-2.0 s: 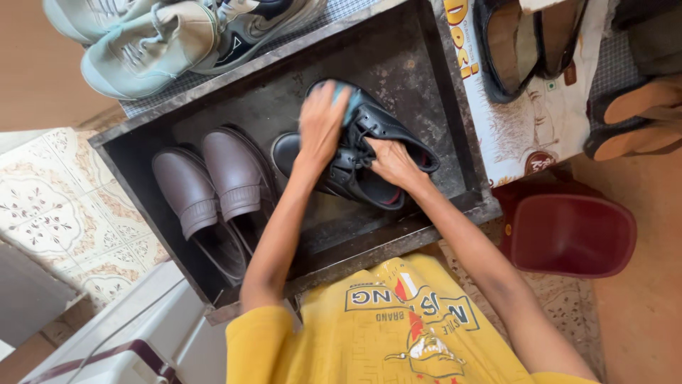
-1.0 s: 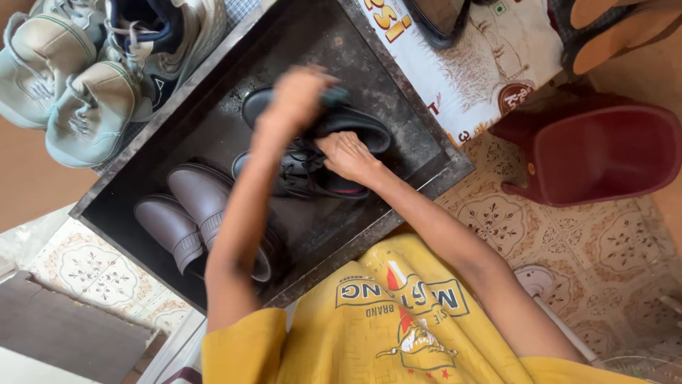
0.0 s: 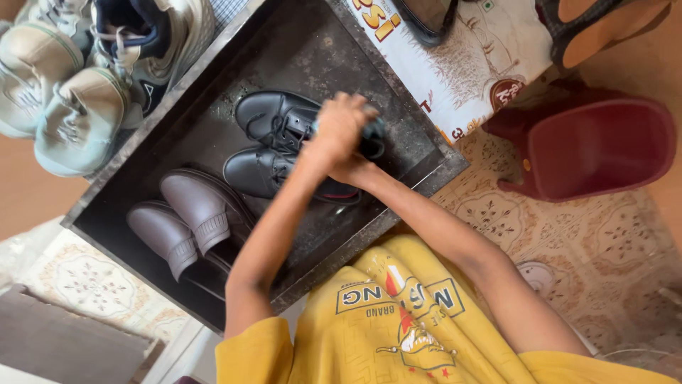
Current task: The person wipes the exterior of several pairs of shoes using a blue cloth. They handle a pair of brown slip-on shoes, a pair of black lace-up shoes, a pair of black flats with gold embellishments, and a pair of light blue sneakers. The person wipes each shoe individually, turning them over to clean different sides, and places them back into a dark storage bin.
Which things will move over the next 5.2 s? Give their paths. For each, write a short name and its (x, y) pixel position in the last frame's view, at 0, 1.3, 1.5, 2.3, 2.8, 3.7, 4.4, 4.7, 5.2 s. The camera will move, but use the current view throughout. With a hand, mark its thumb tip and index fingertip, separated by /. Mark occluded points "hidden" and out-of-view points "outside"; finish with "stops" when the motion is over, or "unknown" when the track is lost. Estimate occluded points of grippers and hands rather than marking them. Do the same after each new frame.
blue cloth: (364, 126) (268, 172) (258, 166) (269, 205) (298, 99) (331, 68) (247, 115) (318, 150) (313, 130)
black lace-up shoe: (296, 122) (280, 138) (285, 136) (269, 163) (340, 127) (344, 109) (316, 87) stops
black lace-up shoe: (275, 174) (282, 150) (291, 144) (292, 146) (292, 146) (292, 146) (292, 146) (288, 151) (305, 152)
left hand: (354, 120)/(369, 110) (292, 187)/(269, 172) (264, 181)/(239, 172) (281, 213)/(259, 209) (323, 106)/(306, 92) (323, 85)/(319, 77) (259, 105)/(235, 106) (342, 156)/(348, 137) (294, 133)/(307, 118)
right hand: (310, 158)/(310, 149) (302, 150)/(301, 138) (303, 150)/(303, 138) (345, 182)/(331, 166) (397, 64)/(389, 91) (395, 49)/(397, 83) (329, 177)/(328, 166) (322, 190)/(318, 172) (329, 186)/(339, 181)

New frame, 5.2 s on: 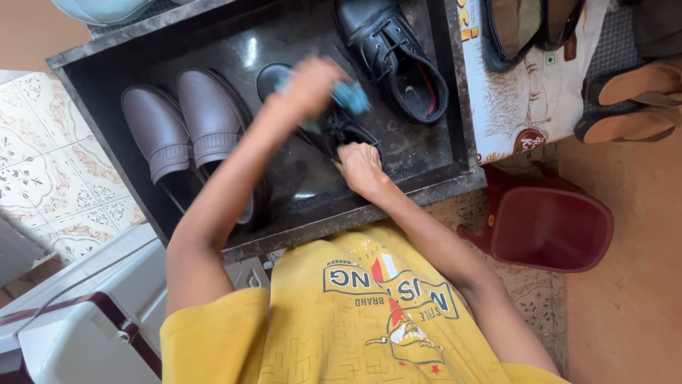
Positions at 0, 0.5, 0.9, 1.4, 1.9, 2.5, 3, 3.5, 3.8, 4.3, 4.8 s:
blue cloth: (346, 98) (325, 77) (341, 91) (328, 77) (292, 71) (346, 87) (324, 58) (297, 56) (481, 60) (498, 31) (449, 176)
black lace-up shoe: (394, 59) (394, 59) (394, 59) (394, 59) (394, 59) (394, 59) (394, 59) (403, 46) (583, 109) outside (653, 76)
black lace-up shoe: (320, 117) (323, 110) (313, 100) (348, 126) (348, 119) (326, 91) (346, 97) (353, 105) (504, 158) (653, 145) (570, 109)
black flat with gold buckle: (511, 28) (511, 28) (511, 28) (511, 28) (511, 28) (511, 28) (511, 28) (511, 28) (511, 28) outside (434, 187)
black flat with gold buckle: (561, 21) (561, 21) (561, 21) (561, 21) (561, 21) (561, 21) (561, 21) (561, 21) (561, 21) (561, 21) (514, 122)
left hand: (327, 92)/(346, 83) (319, 106)/(328, 81) (331, 115)/(338, 95) (329, 113)/(339, 87) (296, 76)/(291, 53) (356, 113)/(360, 84) (338, 100)/(336, 60) (305, 51)/(302, 58) (492, 41)/(466, 30) outside (483, 145)/(459, 140)
right hand: (334, 161)/(345, 160) (336, 158)/(351, 154) (354, 163)/(355, 154) (386, 124)/(393, 137) (400, 113)/(388, 128) (392, 118)/(385, 128) (380, 121)/(410, 74) (400, 112)/(411, 99) (549, 166)/(566, 159) outside (611, 111)/(633, 109)

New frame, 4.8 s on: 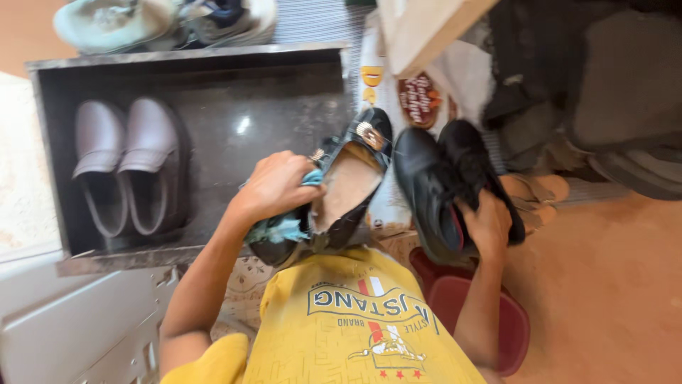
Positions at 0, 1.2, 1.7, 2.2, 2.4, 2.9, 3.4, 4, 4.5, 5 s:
blue cloth: (293, 211) (232, 142) (232, 139) (240, 121) (238, 136) (254, 96) (299, 151) (273, 122) (250, 116) (255, 99)
black lace-up shoe: (480, 176) (422, 132) stops
black lace-up shoe: (432, 194) (383, 139) stops
black flat with gold buckle: (286, 222) (255, 169) (255, 166) (261, 173) (262, 168) (260, 173) (254, 161) (261, 171) (265, 175) (268, 174)
black flat with gold buckle: (352, 179) (280, 133) (279, 135) (284, 143) (288, 141) (292, 145) (284, 130) (292, 142) stops
left hand: (319, 189)/(307, 185) (240, 152)/(244, 134) (239, 150)/(239, 130) (243, 121)/(245, 106) (235, 146)/(239, 128) (249, 103)/(252, 85) (300, 116)/(308, 112) (291, 110)/(303, 103) (244, 140)/(260, 122) (248, 120)/(257, 98)
right hand: (459, 200)/(477, 202) (267, 148)/(262, 131) (264, 152)/(265, 139) (266, 152)/(268, 137) (269, 149)/(273, 137) (270, 150)/(275, 136) (272, 150)/(275, 133) (272, 149)/(276, 130) (276, 154)/(279, 136) (274, 152)/(277, 141)

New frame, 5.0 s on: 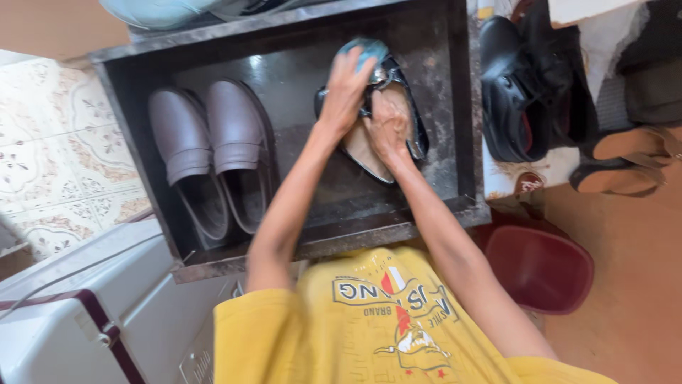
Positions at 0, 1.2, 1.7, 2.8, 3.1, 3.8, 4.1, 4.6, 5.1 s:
blue cloth: (364, 55) (314, 89) (349, 79) (342, 66) (373, 66) (405, 123) (351, 53) (410, 69) (408, 62)
black flat with gold buckle: (360, 141) (351, 115) (343, 120) (343, 133) (340, 142) (339, 137) stops
black flat with gold buckle: (392, 101) (392, 91) (385, 92) (378, 93) (373, 102) (372, 95) (378, 108) (419, 118) (417, 109)
left hand: (354, 84)/(369, 56) (320, 109)/(319, 89) (362, 98)/(368, 81) (345, 85)/(355, 59) (364, 86)/(378, 66) (416, 129)/(433, 122) (353, 75)/(367, 52) (403, 92)/(417, 70) (410, 94)/(430, 73)
right hand: (366, 115)/(373, 101) (370, 95)/(378, 83) (364, 102)/(373, 91) (359, 110)/(362, 95) (356, 121)/(358, 105) (354, 125)/(361, 104) (391, 157)/(387, 136) (451, 131)/(446, 134) (467, 107)/(442, 130)

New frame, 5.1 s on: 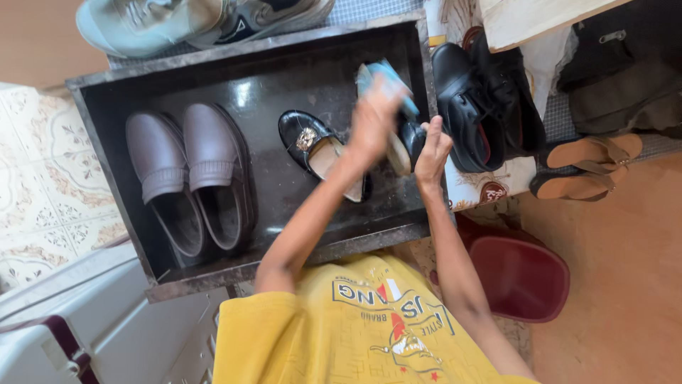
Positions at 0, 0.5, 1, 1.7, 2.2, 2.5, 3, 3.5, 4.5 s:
blue cloth: (386, 83) (406, 117) (315, 86) (342, 146) (322, 95) (348, 167) (319, 136) (344, 150) (319, 128)
black flat with gold buckle: (323, 154) (323, 154) (323, 154) (337, 137) (338, 145) (343, 141) (326, 126) (331, 122) (335, 135)
black flat with gold buckle: (396, 126) (389, 106) (390, 100) (390, 100) (390, 100) (390, 100) (390, 100) (390, 100) (377, 115)
left hand: (389, 112)/(406, 92) (405, 134)/(415, 117) (309, 108)/(324, 83) (360, 149)/(362, 144) (317, 114)/(331, 96) (357, 183)/(357, 158) (303, 149)/(300, 122) (325, 165)/(333, 140) (315, 142)/(309, 111)
right hand: (441, 122)/(421, 144) (440, 127)/(421, 145) (334, 190)/(347, 169) (322, 177)/(329, 160) (335, 192)/(343, 176) (371, 188)/(370, 187) (346, 190)/(340, 175) (347, 181)/(344, 170) (351, 124)/(360, 107)

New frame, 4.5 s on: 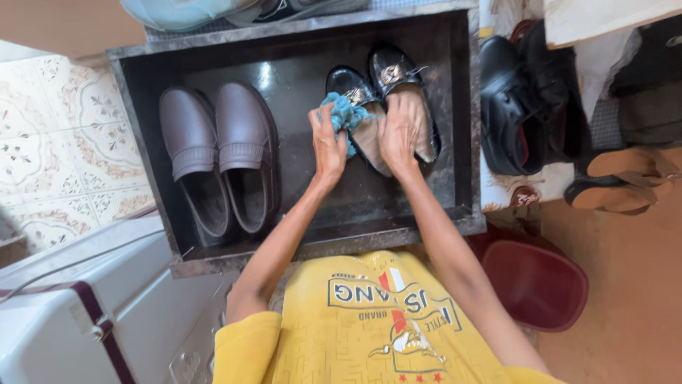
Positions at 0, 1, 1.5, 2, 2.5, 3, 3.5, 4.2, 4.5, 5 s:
blue cloth: (343, 113) (367, 79) (338, 123) (357, 77) (416, 110) (398, 100) (375, 80) (370, 60) (358, 73) (357, 85)
black flat with gold buckle: (360, 122) (351, 129) (351, 137) (373, 143) (353, 138) (353, 143) (359, 144) (362, 145) (365, 143) (360, 146)
black flat with gold buckle: (405, 102) (396, 97) (385, 99) (399, 102) (378, 97) (377, 101) (387, 105) (397, 104) stops
left hand: (338, 127)/(334, 95) (363, 94)/(370, 75) (332, 134)/(347, 115) (343, 100)/(362, 70) (425, 117)/(435, 106) (419, 104)/(428, 93) (410, 86)/(420, 77) (367, 80)/(378, 57) (361, 79)/(368, 54) (357, 98)/(364, 75)
right hand: (376, 110)/(387, 92) (369, 108)/(376, 96) (362, 119)/(367, 106) (365, 120)/(370, 106) (361, 119)/(363, 110) (359, 124)/(361, 112) (363, 124)/(365, 108) (368, 122)/(368, 112) stops

